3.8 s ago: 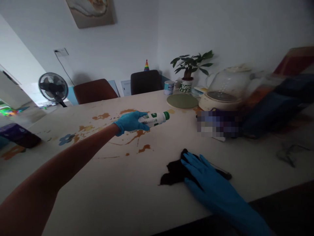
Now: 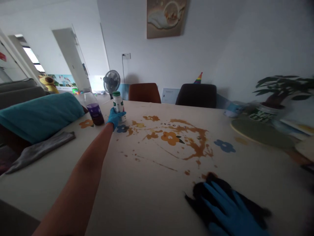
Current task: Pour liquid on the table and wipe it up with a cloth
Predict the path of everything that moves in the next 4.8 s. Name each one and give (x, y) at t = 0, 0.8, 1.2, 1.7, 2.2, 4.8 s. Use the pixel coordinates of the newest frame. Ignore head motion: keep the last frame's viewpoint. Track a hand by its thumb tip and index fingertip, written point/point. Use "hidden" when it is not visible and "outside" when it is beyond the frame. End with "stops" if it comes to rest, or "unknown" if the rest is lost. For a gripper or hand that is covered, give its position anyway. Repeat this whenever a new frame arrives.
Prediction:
black cloth: (221, 205) (121, 145) (113, 149) (158, 197) (245, 194) (174, 184)
right hand: (209, 221)/(198, 195) (107, 150)/(114, 135) (100, 157)/(102, 144) (152, 221)/(143, 191) (236, 196)/(220, 176) (169, 200)/(159, 171)

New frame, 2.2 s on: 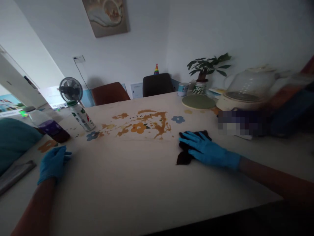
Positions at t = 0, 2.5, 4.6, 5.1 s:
black cloth: (191, 146) (145, 162) (123, 138) (91, 143)
left hand: (66, 149)/(67, 150) (43, 148)/(47, 147) (49, 153)/(51, 152) (49, 152)/(51, 151)
right hand: (187, 150)/(177, 141) (143, 175)/(132, 158) (117, 144)/(116, 131) (83, 149)/(85, 135)

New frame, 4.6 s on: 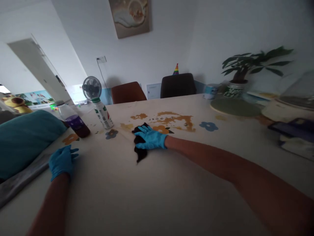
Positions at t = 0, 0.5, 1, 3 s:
black cloth: (142, 141) (109, 142) (121, 174) (100, 139)
left hand: (72, 148)/(73, 147) (72, 147)/(73, 146) (69, 151)/(70, 148) (80, 147)/(70, 141)
right hand: (137, 148)/(135, 133) (102, 148)/(104, 133) (120, 189)/(111, 166) (90, 145)/(95, 131)

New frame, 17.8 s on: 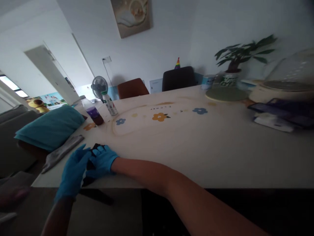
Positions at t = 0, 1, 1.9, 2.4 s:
black cloth: (94, 163) (237, 146) (142, 152) (93, 152)
left hand: (89, 154)/(87, 147) (138, 155)/(128, 146) (80, 165)/(76, 161) (82, 164)/(78, 160)
right hand: (86, 176)/(89, 157) (229, 150)/(224, 132) (139, 164)/(134, 145) (88, 159)/(88, 148)

